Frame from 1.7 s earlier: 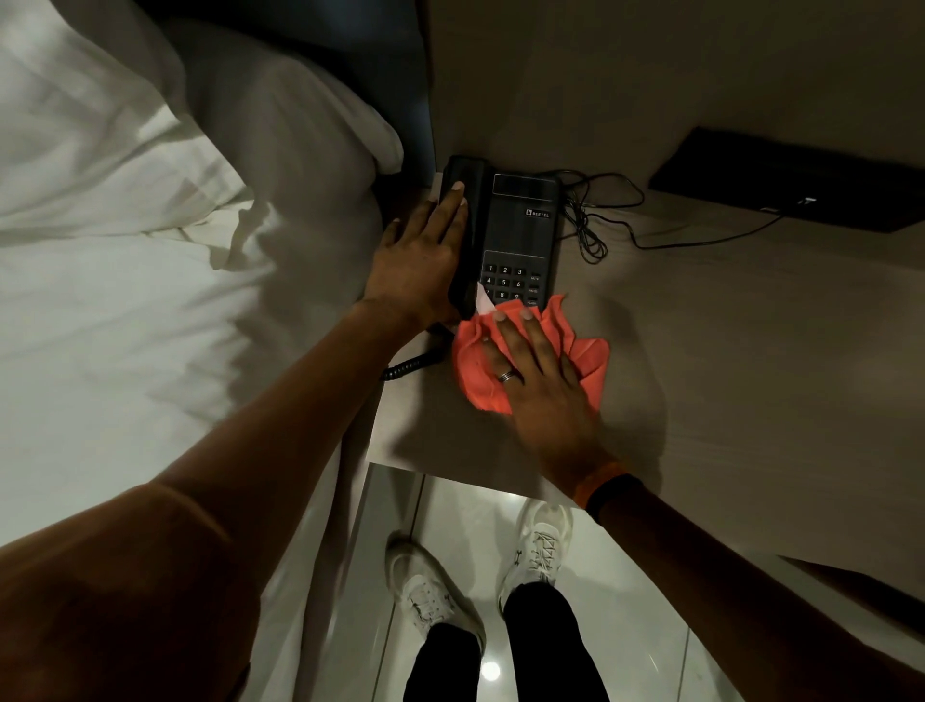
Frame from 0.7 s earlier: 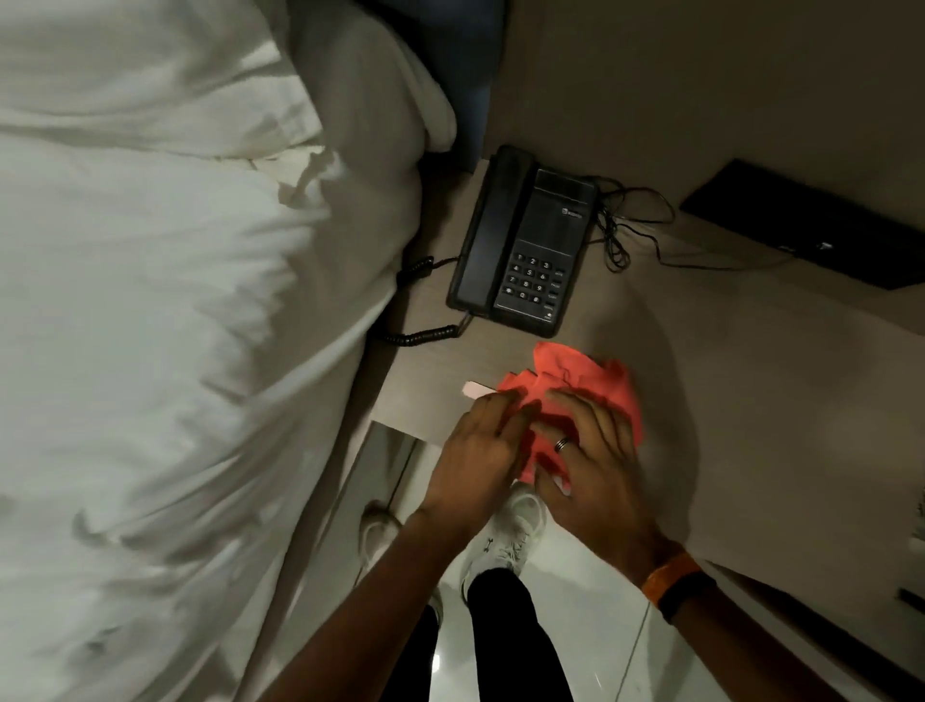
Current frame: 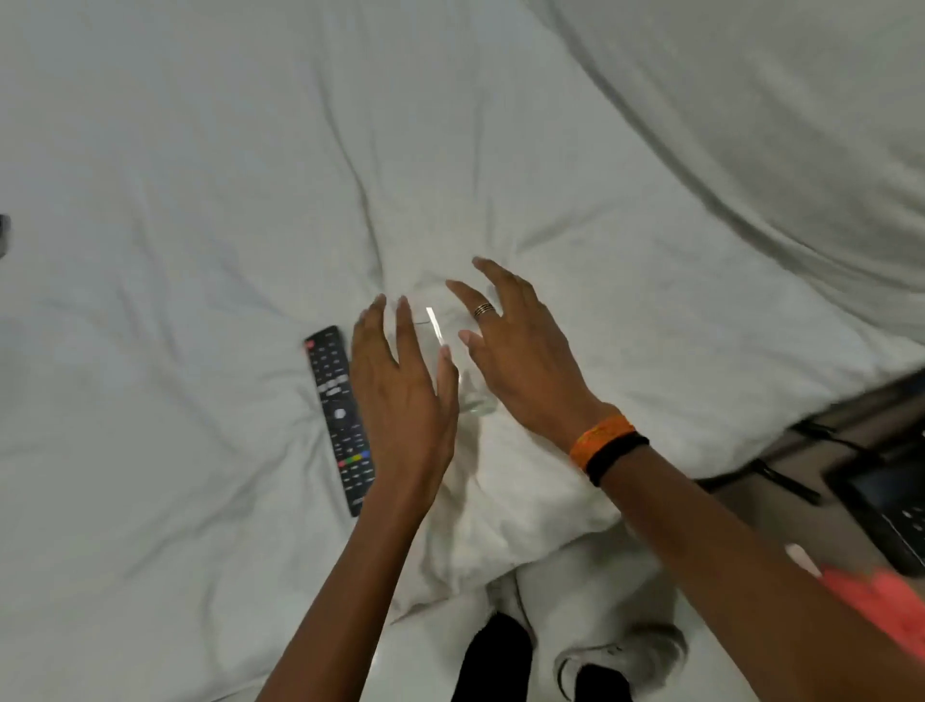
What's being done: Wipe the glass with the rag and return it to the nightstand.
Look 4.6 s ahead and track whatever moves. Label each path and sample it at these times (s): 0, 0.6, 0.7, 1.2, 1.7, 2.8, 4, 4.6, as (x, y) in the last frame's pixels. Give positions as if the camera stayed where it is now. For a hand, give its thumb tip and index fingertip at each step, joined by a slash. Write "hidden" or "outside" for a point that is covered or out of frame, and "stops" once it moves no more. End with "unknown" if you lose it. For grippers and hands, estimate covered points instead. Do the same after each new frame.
red cleaning rag: (882, 605) (882, 605) (882, 605) (882, 605) (912, 649) outside outside outside
clear drinking glass: (445, 352) (488, 347) (576, 361) (870, 575) (837, 588) (888, 603) outside outside
left hand: (437, 347)/(395, 306) (524, 378)/(463, 314) (592, 394)/(535, 318) (883, 610)/(848, 524) (832, 606)/(806, 531) (878, 590)/(880, 587) (911, 625)/(894, 615) (911, 632)/(917, 633)
right hand: (462, 328)/(456, 279) (506, 338)/(534, 303) (579, 353)/(617, 317) (903, 602)/(920, 590) (916, 657)/outside outside/(892, 592) outside/(903, 611) outside

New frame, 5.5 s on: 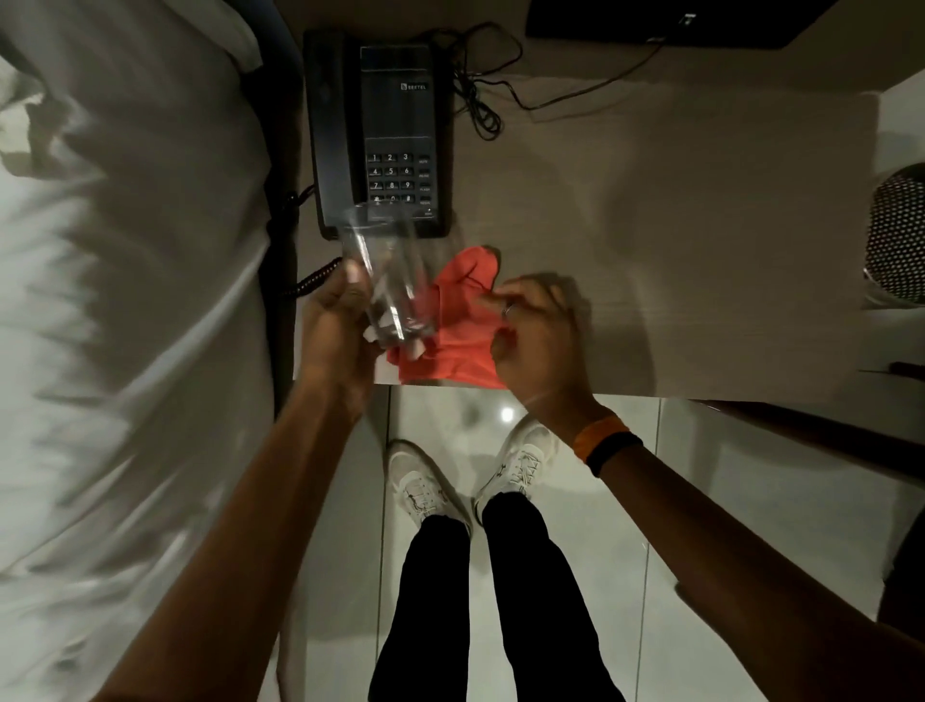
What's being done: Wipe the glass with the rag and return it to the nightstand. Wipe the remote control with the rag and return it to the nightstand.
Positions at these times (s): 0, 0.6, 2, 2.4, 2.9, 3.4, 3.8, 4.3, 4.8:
red cleaning rag: (457, 326) (487, 315) (487, 315) (446, 328) (244, 445) outside outside outside (300, 378)
clear drinking glass: (389, 278) (637, 219) (855, 111) (836, 99) stops
black remote control: hidden hidden hidden hidden outside outside outside outside (226, 291)
left hand: (364, 264)/(387, 264) (647, 185)/(612, 172) (711, 177)/(691, 164) (437, 356)/(425, 313) unknown
right hand: (502, 335)/(477, 303) (642, 233)/(673, 178) (865, 92)/(891, 56) (459, 376)/(442, 329) (240, 471)/(275, 399) outside outside outside (293, 381)/(287, 298)

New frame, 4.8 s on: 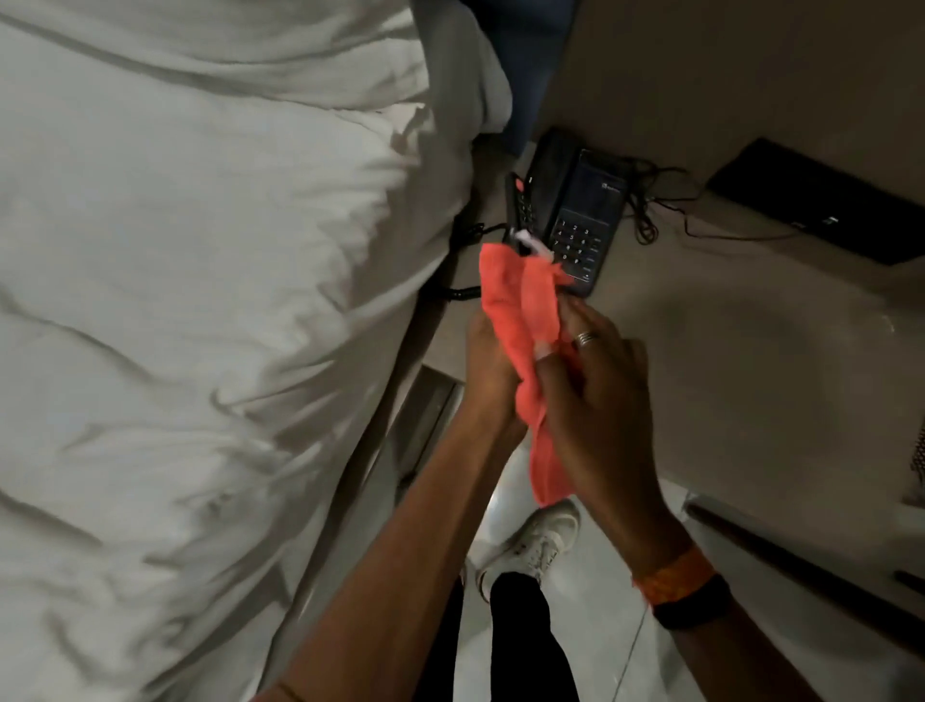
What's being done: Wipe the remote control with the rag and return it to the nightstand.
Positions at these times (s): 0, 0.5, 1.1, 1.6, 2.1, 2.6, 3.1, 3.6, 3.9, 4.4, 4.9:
red cleaning rag: (529, 347) (604, 264) (681, 413) (640, 288) (585, 417) (558, 375) (559, 386) stops
black remote control: (522, 268) (609, 363) (589, 326) (642, 361) (614, 303) (577, 296) (738, 395) (774, 391) (772, 387) (775, 393) (776, 393)
left hand: (511, 282)/(544, 279) (599, 318)/(631, 350) (575, 302)/(590, 298) (640, 328)/(658, 354) (611, 285)/(644, 311) (577, 261)/(592, 284) (745, 374)/(752, 374) (774, 382)/(778, 371) (768, 393)/(762, 371) (747, 395)/(751, 375) (671, 369)/(695, 341)
right hand: (545, 345)/(553, 289) (638, 253)/(632, 246) (715, 381)/(708, 377) (675, 276)/(692, 239) (628, 407)/(634, 363) (579, 389)/(574, 360) (746, 396)/(761, 383) (775, 390)/(782, 382) (780, 396)/(770, 382) (787, 404)/(788, 394) (726, 410)/(725, 393)

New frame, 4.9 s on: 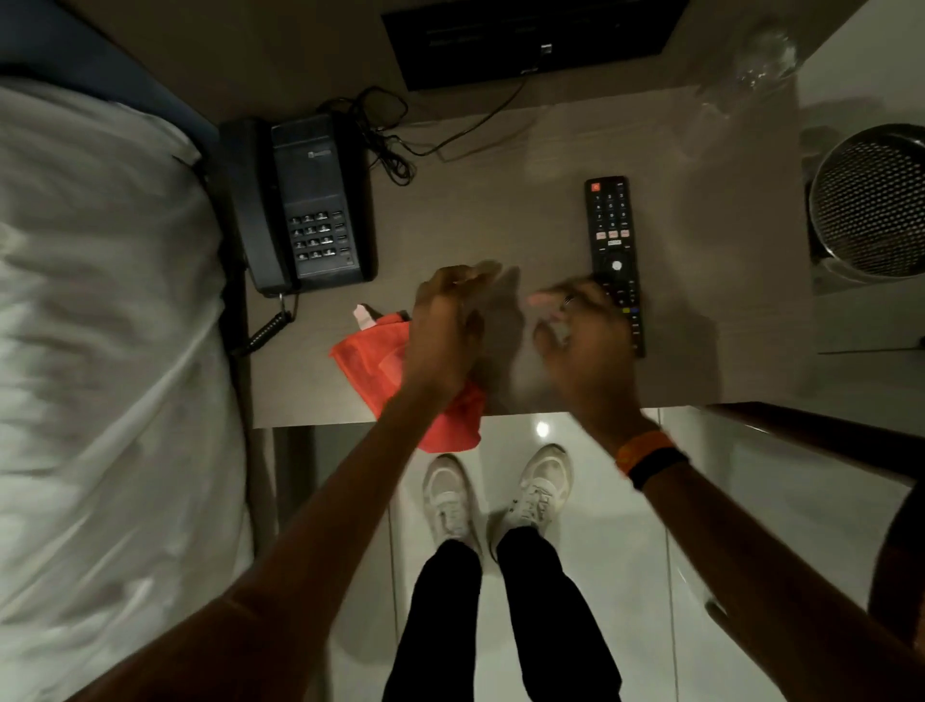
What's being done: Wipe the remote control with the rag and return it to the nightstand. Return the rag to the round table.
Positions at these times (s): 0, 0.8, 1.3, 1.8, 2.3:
red cleaning rag: (405, 379) (618, 460) outside outside outside
left hand: (461, 318)/(476, 272) (648, 475)/(638, 445) outside outside outside
right hand: (529, 334)/(530, 312) (736, 525)/(706, 457) outside outside outside

